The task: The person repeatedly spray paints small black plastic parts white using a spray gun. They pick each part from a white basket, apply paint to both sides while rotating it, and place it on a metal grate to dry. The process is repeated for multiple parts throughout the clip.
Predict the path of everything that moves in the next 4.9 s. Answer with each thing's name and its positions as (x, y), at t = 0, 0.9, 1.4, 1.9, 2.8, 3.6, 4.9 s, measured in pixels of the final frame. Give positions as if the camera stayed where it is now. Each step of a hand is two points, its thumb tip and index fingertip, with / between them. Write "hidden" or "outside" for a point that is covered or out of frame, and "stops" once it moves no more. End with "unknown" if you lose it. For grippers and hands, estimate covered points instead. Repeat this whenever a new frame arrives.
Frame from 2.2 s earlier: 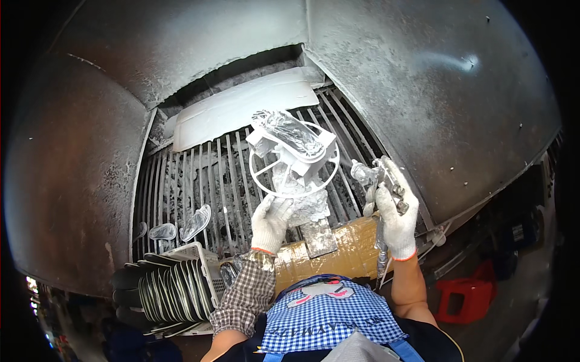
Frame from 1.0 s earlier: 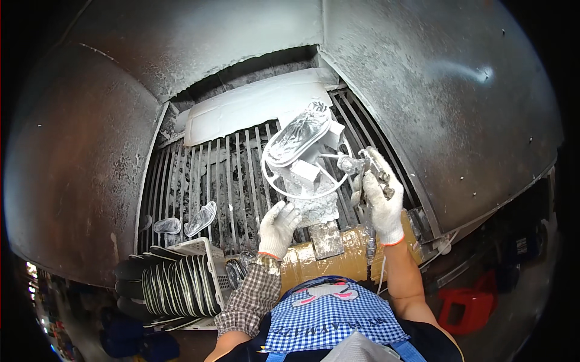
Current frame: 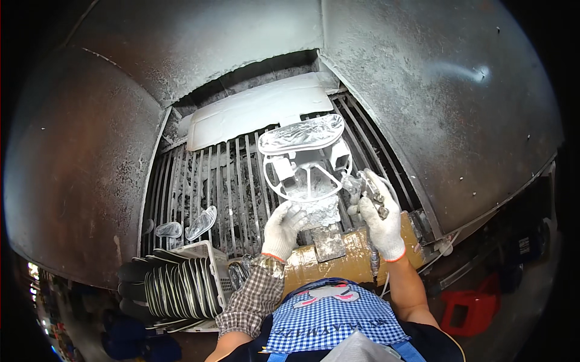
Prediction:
metal spray gun: (365, 189) (388, 240) (380, 241) (380, 236) (377, 242) (387, 242) (385, 241)
film-masked shoe sole: (301, 135) (292, 138) (207, 193) (250, 225) (228, 212) stops
film-masked shoe sole: (237, 273) (237, 273) (237, 273) (237, 273) (251, 290) (317, 180) (300, 137)
left hand: (284, 206)/(291, 202) (318, 137)/(315, 133) (224, 191)/(225, 185) (264, 224)/(267, 220) (256, 266)/(249, 258) (275, 185)/(278, 172) (266, 145)/(255, 138)
right hand: (360, 199)/(365, 173) (384, 243)/(389, 228) (377, 243)/(380, 229) (376, 239)/(379, 226) (374, 244)/(377, 229) (382, 244)/(389, 231) (381, 244)/(387, 230)

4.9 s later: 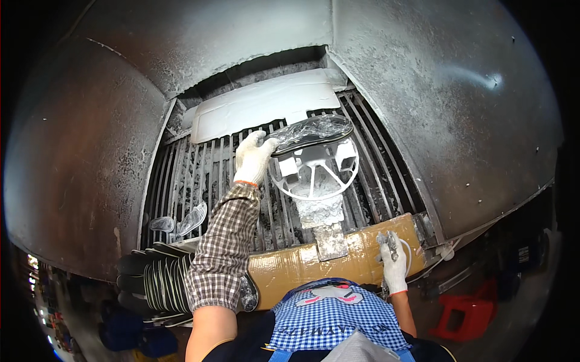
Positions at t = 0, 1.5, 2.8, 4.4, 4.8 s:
metal spray gun: (388, 243) (387, 230) (370, 172) (406, 167) (406, 176)
film-masked shoe sole: (308, 134) (320, 133) (309, 137) stops
left hand: (273, 141)/(261, 133) (289, 154)/(296, 130) (310, 207)/(312, 188) (270, 199)/(273, 190) (305, 205)/(310, 192)
right hand: (384, 246)/(390, 232) (383, 235)/(389, 218) (372, 178)/(370, 158) (409, 168)/(409, 151) (408, 181)/(409, 159)

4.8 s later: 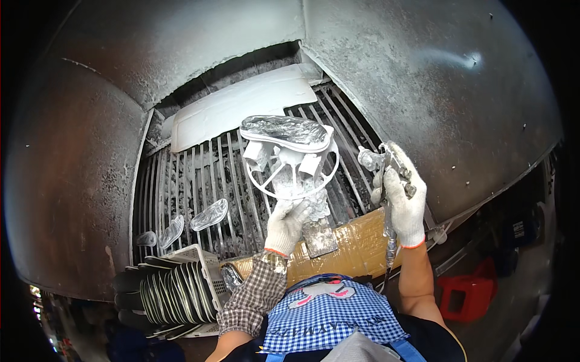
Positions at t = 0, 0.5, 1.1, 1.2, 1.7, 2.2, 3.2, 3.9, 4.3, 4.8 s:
metal spray gun: (386, 165) (380, 175) (364, 176) (360, 174) (352, 160) (355, 149) (348, 169) (391, 168) (387, 178) (382, 181)
left hand: (287, 203)/(291, 190) (262, 202)/(269, 192) (237, 190)/(241, 183) (235, 187)/(239, 180) (244, 188)/(248, 188) (262, 199)/(277, 194) (232, 192)/(246, 187) (269, 195)/(284, 190) (256, 196)/(268, 193) (243, 195)/(253, 194)
right hand: (388, 170)/(387, 147) (387, 179)/(381, 156) (367, 185)/(362, 161) (363, 182)/(359, 158) (354, 166)/(351, 145) (358, 151)/(355, 133) (348, 178)/(347, 155) (393, 173)/(393, 151) (391, 185)/(390, 161) (387, 189)/(384, 164)

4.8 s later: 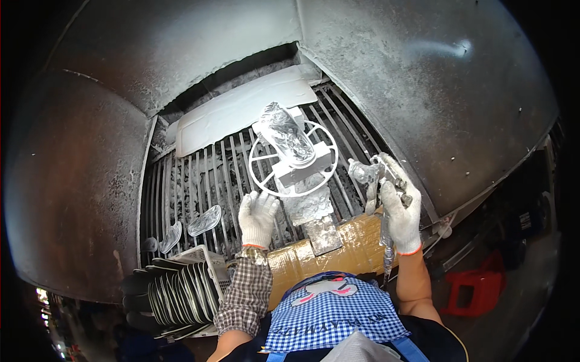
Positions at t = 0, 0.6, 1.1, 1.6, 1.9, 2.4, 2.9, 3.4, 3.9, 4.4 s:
metal spray gun: (378, 175) (340, 171) (361, 153) (330, 168) (352, 184) (387, 221) (387, 229) (376, 230) stops
film-masked shoe sole: (286, 135) (282, 137) (281, 135) (281, 133) (279, 133) (279, 133) (257, 141) (240, 222) (238, 217) (233, 217)
left hand: (246, 196)/(256, 194) (265, 201)/(280, 197) (263, 201)/(279, 193) (258, 199)/(273, 191) (274, 204)/(280, 200) (286, 141)/(291, 141) (264, 140)/(271, 135) (243, 219)/(246, 213) (245, 218)/(248, 217) (249, 258)/(234, 257)
right hand: (382, 182)/(379, 158) (341, 177)/(338, 154) (358, 160)/(361, 138) (330, 180)/(331, 152) (350, 193)/(350, 169) (380, 232)/(387, 212) (383, 236)/(384, 225) (371, 238)/(373, 227) (371, 237)/(372, 226) (367, 238)/(368, 230)

